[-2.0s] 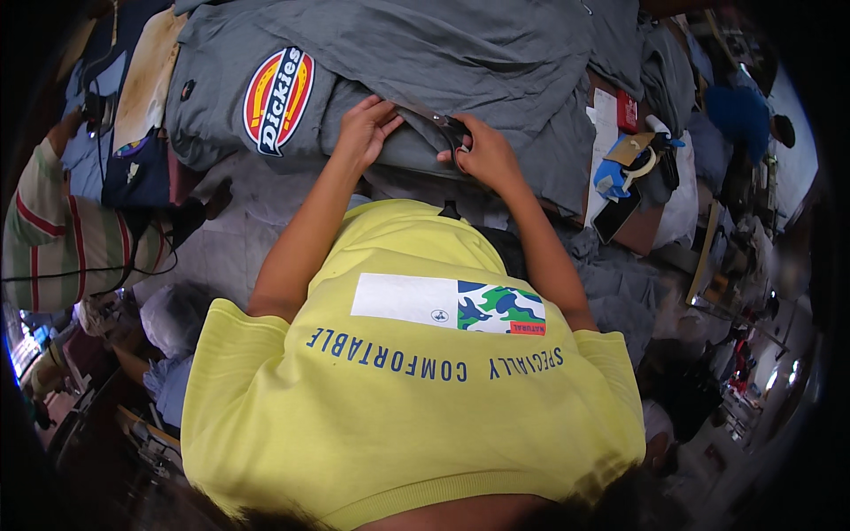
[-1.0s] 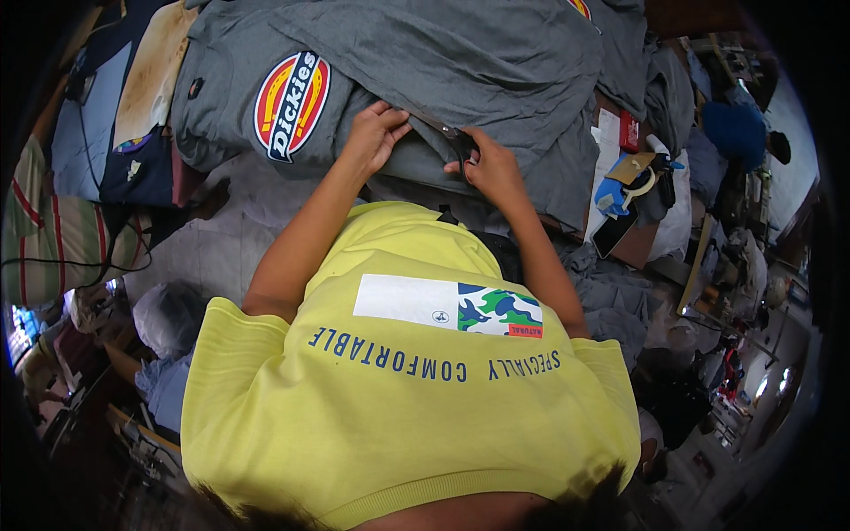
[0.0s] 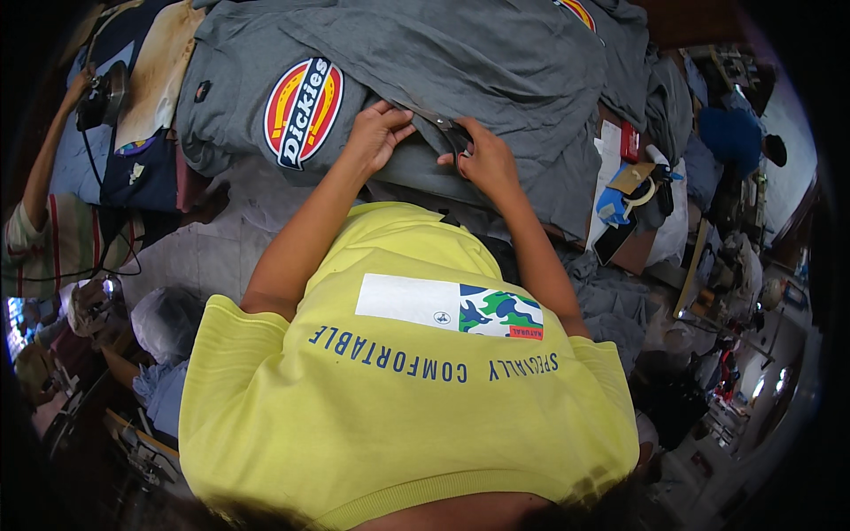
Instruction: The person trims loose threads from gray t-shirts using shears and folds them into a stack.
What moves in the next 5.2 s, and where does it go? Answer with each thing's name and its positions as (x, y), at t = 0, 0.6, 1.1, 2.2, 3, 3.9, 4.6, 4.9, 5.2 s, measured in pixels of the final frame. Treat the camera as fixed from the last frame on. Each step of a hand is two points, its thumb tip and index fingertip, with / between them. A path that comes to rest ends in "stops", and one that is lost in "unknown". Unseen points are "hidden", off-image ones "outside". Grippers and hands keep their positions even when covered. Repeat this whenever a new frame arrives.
black-handled metal shears: (445, 125) (438, 117) (430, 108) (420, 94) (415, 89) (395, 74) (385, 67) (390, 73) (377, 61)
gray t-shirt: (481, 64) (477, 58) (475, 55) (471, 45) (468, 43) (461, 38) (455, 32) stops
left hand: (406, 111)/(408, 102) (400, 103)/(402, 94) (393, 97)/(395, 89) (376, 77)/(377, 66) (369, 66)/(370, 59) (352, 62)/(355, 54) (345, 58)/(348, 50) (336, 53)/(339, 45) (337, 55)/(337, 48)
right hand: (444, 161)/(461, 126) (437, 152)/(455, 122) (435, 143)/(449, 109) (418, 127)/(439, 100) (410, 120)/(432, 93) (393, 109)/(416, 80) (379, 102)/(406, 70) (388, 104)/(408, 73) (375, 93)/(396, 64)

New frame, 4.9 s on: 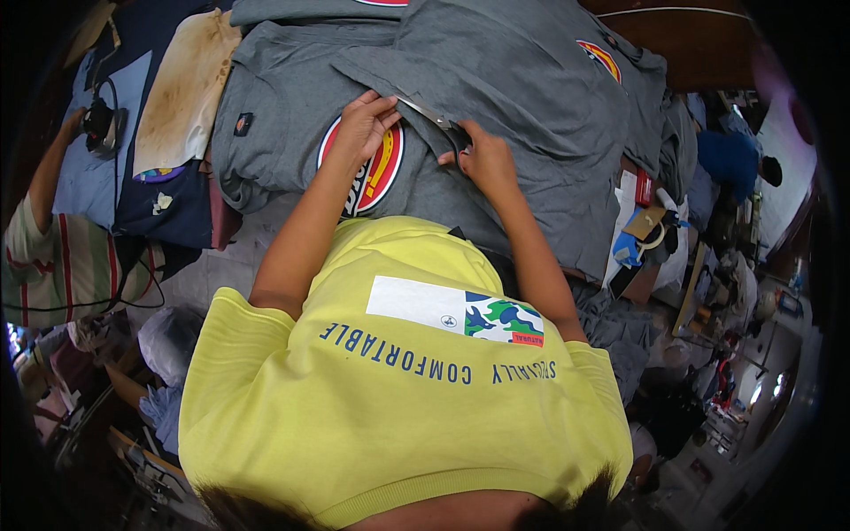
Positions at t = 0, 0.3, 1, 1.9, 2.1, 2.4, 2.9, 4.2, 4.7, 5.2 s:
black-handled metal shears: (445, 126) (434, 114) (430, 111) (428, 106) (420, 101) (412, 94) (437, 94) (582, 275) (625, 238) (607, 217)
gray t-shirt: (510, 90) (507, 88) (505, 85) (507, 84) (506, 84) (504, 83) (506, 87) (526, 148) (536, 136) (537, 134)
left hand: (392, 99)/(394, 90) (391, 101)/(391, 92) (384, 95)/(381, 86) (374, 85)/(374, 76) (371, 85)/(370, 75) (372, 85)/(370, 74) (376, 86)/(377, 81) (413, 171)/(436, 151) (407, 102)/(399, 95) (515, 207)/(530, 176)
right hand: (443, 158)/(462, 128) (433, 147)/(453, 118) (425, 143)/(448, 118) (419, 143)/(444, 107) (412, 137)/(438, 104) (405, 130)/(429, 99) (426, 122)/(451, 94) (564, 291)/(575, 277) (609, 235)/(617, 231) (591, 220)/(606, 212)

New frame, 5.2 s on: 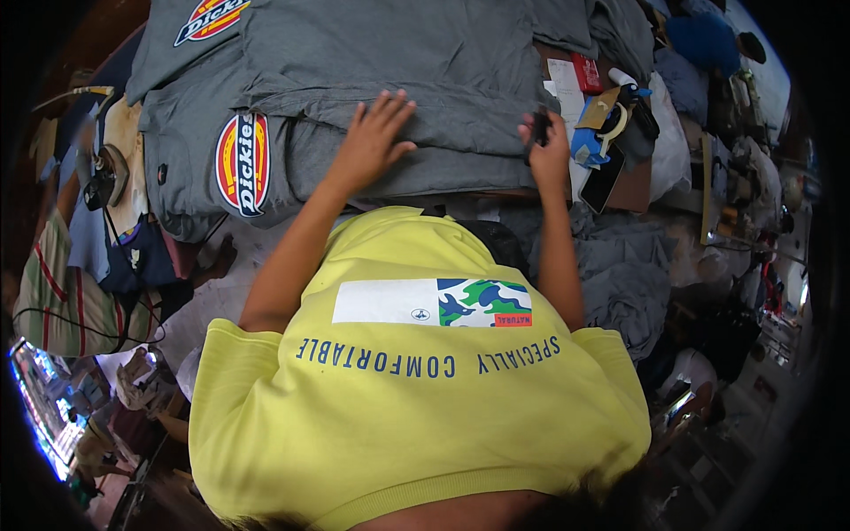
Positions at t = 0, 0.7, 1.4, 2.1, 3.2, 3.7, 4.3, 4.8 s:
black-handled metal shears: (541, 117) (533, 113) (533, 109) (495, 51) (462, 167) (453, 162) stops
gray t-shirt: (405, 60) (398, 67) (400, 66) (379, 45) (393, 77) (384, 80) stops
left hand: (410, 143)/(411, 105) (404, 164)/(401, 130) (357, 127)/(351, 108) (372, 144)/(360, 129) (410, 143)/(403, 140) (413, 149)/(410, 137) (406, 141)/(402, 133) (404, 138)/(401, 126)
right hand: (522, 127)/(539, 112) (516, 123)/(528, 112) (515, 119)/(530, 108) (501, 69)/(506, 46) (462, 198)/(475, 163) (455, 195)/(467, 156) (448, 195)/(466, 153) (467, 189)/(468, 157)

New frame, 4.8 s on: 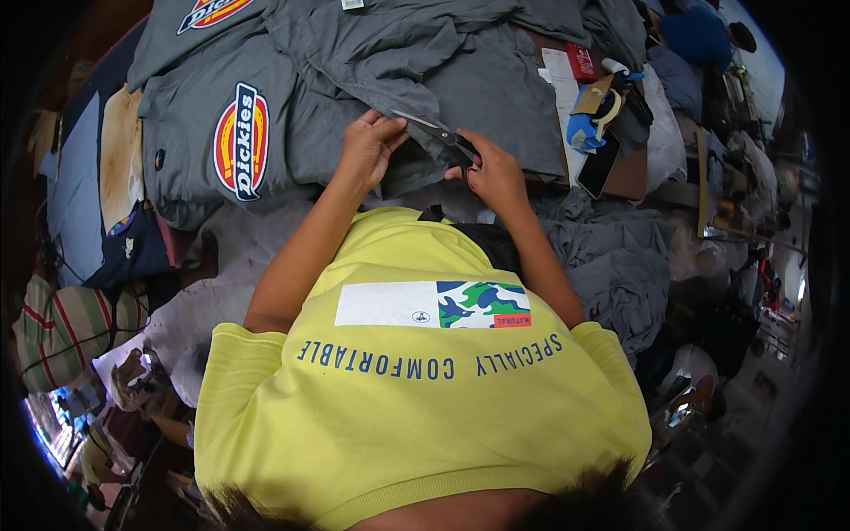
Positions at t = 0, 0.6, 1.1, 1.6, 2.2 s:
black-handled metal shears: (450, 138) (449, 135) (446, 126) (436, 119) (503, 141)
gray t-shirt: (382, 58) (388, 52) (389, 48) (385, 46) (396, 40)
left hand: (402, 119)/(399, 108) (394, 109)/(394, 99) (399, 107)/(399, 95) (400, 109)/(399, 99) (366, 101)/(367, 101)
right hand: (465, 170)/(465, 138) (451, 168)/(464, 132) (446, 163)/(461, 124) (436, 153)/(452, 116) (493, 168)/(512, 148)

